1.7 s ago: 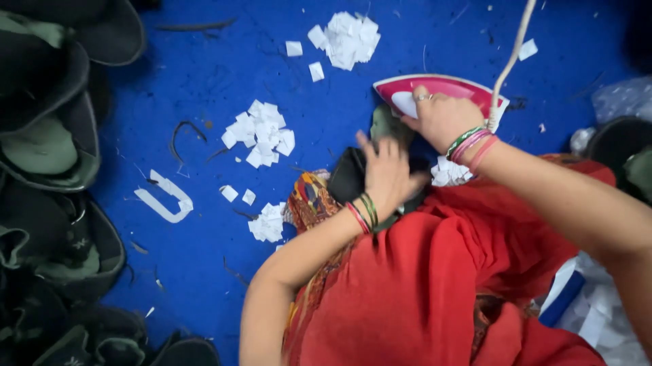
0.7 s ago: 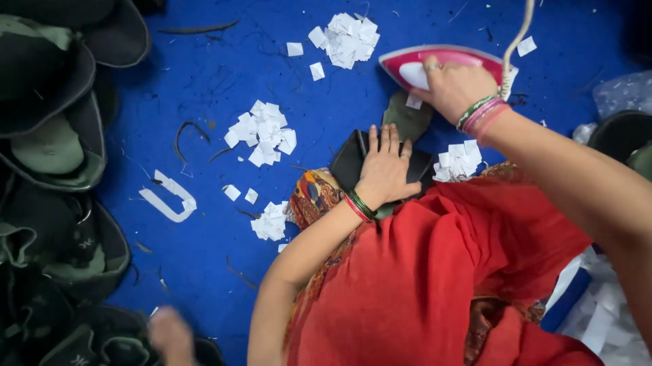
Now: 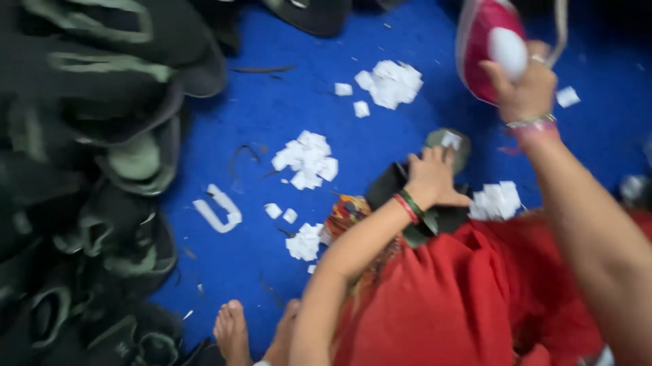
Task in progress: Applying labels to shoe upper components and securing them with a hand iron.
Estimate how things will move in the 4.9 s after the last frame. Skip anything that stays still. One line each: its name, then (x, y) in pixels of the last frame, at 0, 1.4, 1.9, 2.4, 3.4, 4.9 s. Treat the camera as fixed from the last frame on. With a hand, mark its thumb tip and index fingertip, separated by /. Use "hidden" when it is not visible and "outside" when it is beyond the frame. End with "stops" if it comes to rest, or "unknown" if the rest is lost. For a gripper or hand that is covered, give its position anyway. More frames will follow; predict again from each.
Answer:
pink and white hand iron: (491, 49) hidden hidden (491, 96) stops
black shoe upper with green tongue: (420, 193) outside hidden hidden hidden hidden
black shoe upper with green tongue: (139, 160) (139, 160) (139, 160) (120, 146) (395, 139) (451, 153)
black shoe upper with green tongue: hidden hidden hidden hidden (241, 314) (306, 171)
left hand: (467, 205)/(447, 145) outside outside (156, 166)/(138, 156) (345, 162)/(353, 150) (275, 184)/(279, 183)

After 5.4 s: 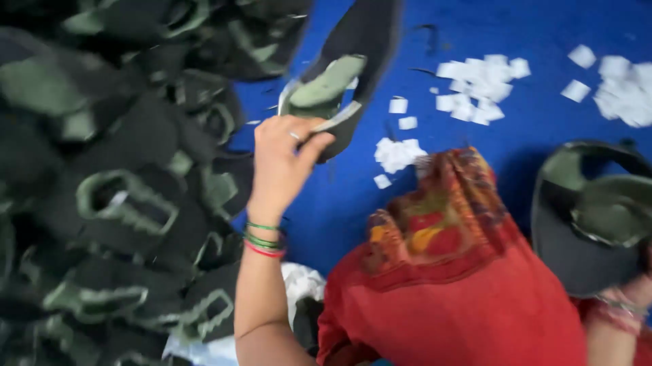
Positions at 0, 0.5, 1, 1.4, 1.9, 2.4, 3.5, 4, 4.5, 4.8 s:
black shoe upper with green tongue: (601, 214) (594, 194) (610, 207) (618, 262) (546, 227) (510, 222) (527, 243) (518, 244) (514, 245) (510, 243)
black shoe upper with green tongue: (341, 76) (357, 50) (282, 100) stops
small white square label: (407, 123) (407, 123) (407, 123) (407, 123) (415, 136) (534, 131) (616, 213) (614, 212) (602, 209) (595, 205)
left hand: (327, 138)/(325, 126) (322, 155)/(324, 144) (526, 181)/(532, 163) (648, 232)/(626, 223) (415, 134)/(417, 123) (503, 131)/(505, 125) (511, 219)/(561, 195) (521, 214)/(567, 202) (521, 211)/(568, 203) (525, 208)/(563, 198)

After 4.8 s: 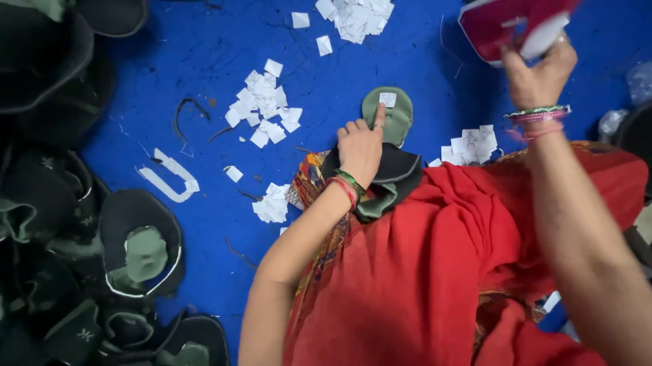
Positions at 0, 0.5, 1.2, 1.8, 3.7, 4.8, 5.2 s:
pink and white hand iron: (514, 25) (445, 75) (443, 78) (448, 85) (535, 33) stops
black shoe upper with green tongue: (383, 171) (383, 162) (373, 158) (373, 158) hidden hidden hidden
black shoe upper with green tongue: (143, 244) (143, 244) (143, 244) (143, 244) (176, 216) (422, 77) (441, 79)
left hand: (368, 133)/(380, 102) (375, 128)/(380, 100) (414, 173)/(401, 146) (415, 174)/(404, 140) (162, 231)/(156, 222) (370, 168)/(377, 151) (376, 193)/(409, 156)
right hand: (512, 52)/(540, 37) (405, 108)/(431, 86) (409, 113)/(433, 97) (414, 116)/(439, 95) (442, 130)/(452, 113) (454, 102)/(420, 99) (484, 91)/(455, 52)

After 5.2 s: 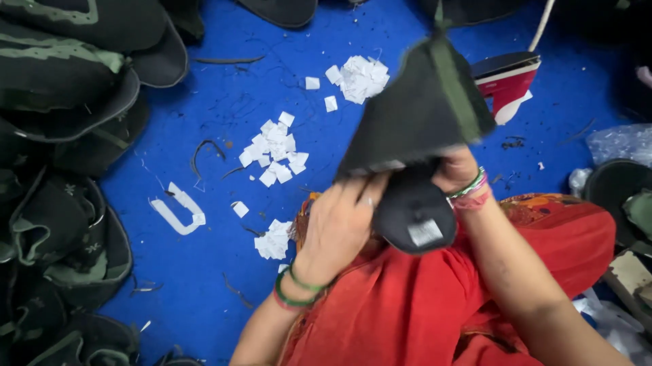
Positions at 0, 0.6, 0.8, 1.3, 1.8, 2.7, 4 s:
pink and white hand iron: (506, 86) (506, 86) (506, 86) (506, 86) (506, 86) (506, 86) (423, 131)
black shoe upper with green tongue: (418, 127) (387, 196) (382, 194) (372, 207) (375, 206) stops
small white square label: hidden hidden hidden (267, 138) (377, 141) (388, 140) hidden
left hand: (365, 205)/(391, 173) (375, 160)/(365, 159) (315, 149)/(314, 144) (270, 136)/(261, 133) (370, 135)/(376, 131) (381, 182)/(386, 143) (412, 196)/(386, 160)
right hand: (449, 133)/(426, 106) (386, 215)/(380, 198) (384, 215)/(363, 191) (369, 216)/(353, 193) (381, 188)/(395, 151) (386, 186)/(396, 144) (394, 157)/(412, 135)

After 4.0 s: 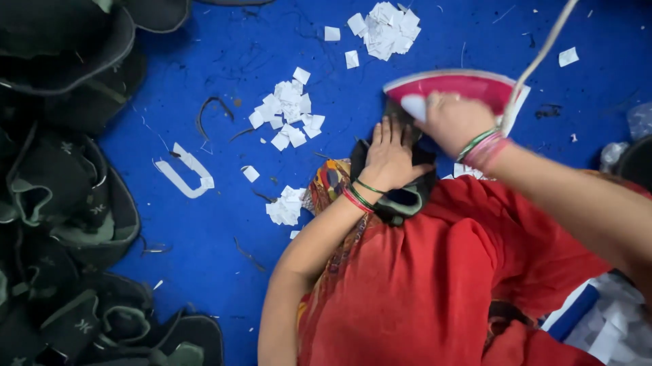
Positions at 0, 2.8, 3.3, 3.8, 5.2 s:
pink and white hand iron: (453, 96) hidden hidden hidden (533, 76)
black shoe upper with green tongue: hidden outside outside (127, 311) (397, 184)
black shoe upper with green tongue: hidden hidden hidden (206, 307) (239, 251)
left hand: (431, 168)/(405, 128) (107, 322)/(104, 338) (168, 330)/(146, 329) (178, 260)/(167, 257) (399, 139)/(394, 142)

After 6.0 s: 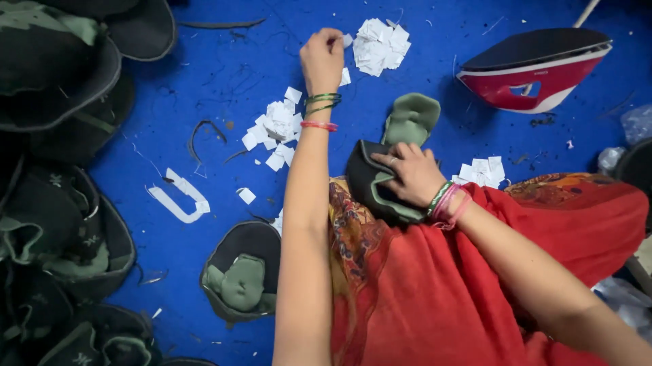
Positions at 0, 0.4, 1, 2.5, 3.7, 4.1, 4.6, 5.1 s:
pink and white hand iron: (532, 71) (532, 71) (532, 71) (532, 71) (461, 100) (478, 92) (453, 98) (451, 88)
small white square label: (346, 41) (359, 46) (377, 54) (417, 101) hidden hidden hidden (416, 110)
left hand: (339, 36)/(339, 32) (352, 45)/(354, 40) (371, 52)/(373, 44) (395, 129)/(411, 100) (432, 187)/(418, 142) (433, 185)/(419, 141) (427, 191)/(417, 147) (435, 192)/(414, 132)
right hand: (390, 183)/(374, 156) (404, 146)/(420, 111) (405, 153)/(427, 108) (461, 125)/(491, 109) (426, 126)/(450, 103) (442, 125)/(463, 101) (427, 111)/(453, 89) (422, 100)/(449, 75)

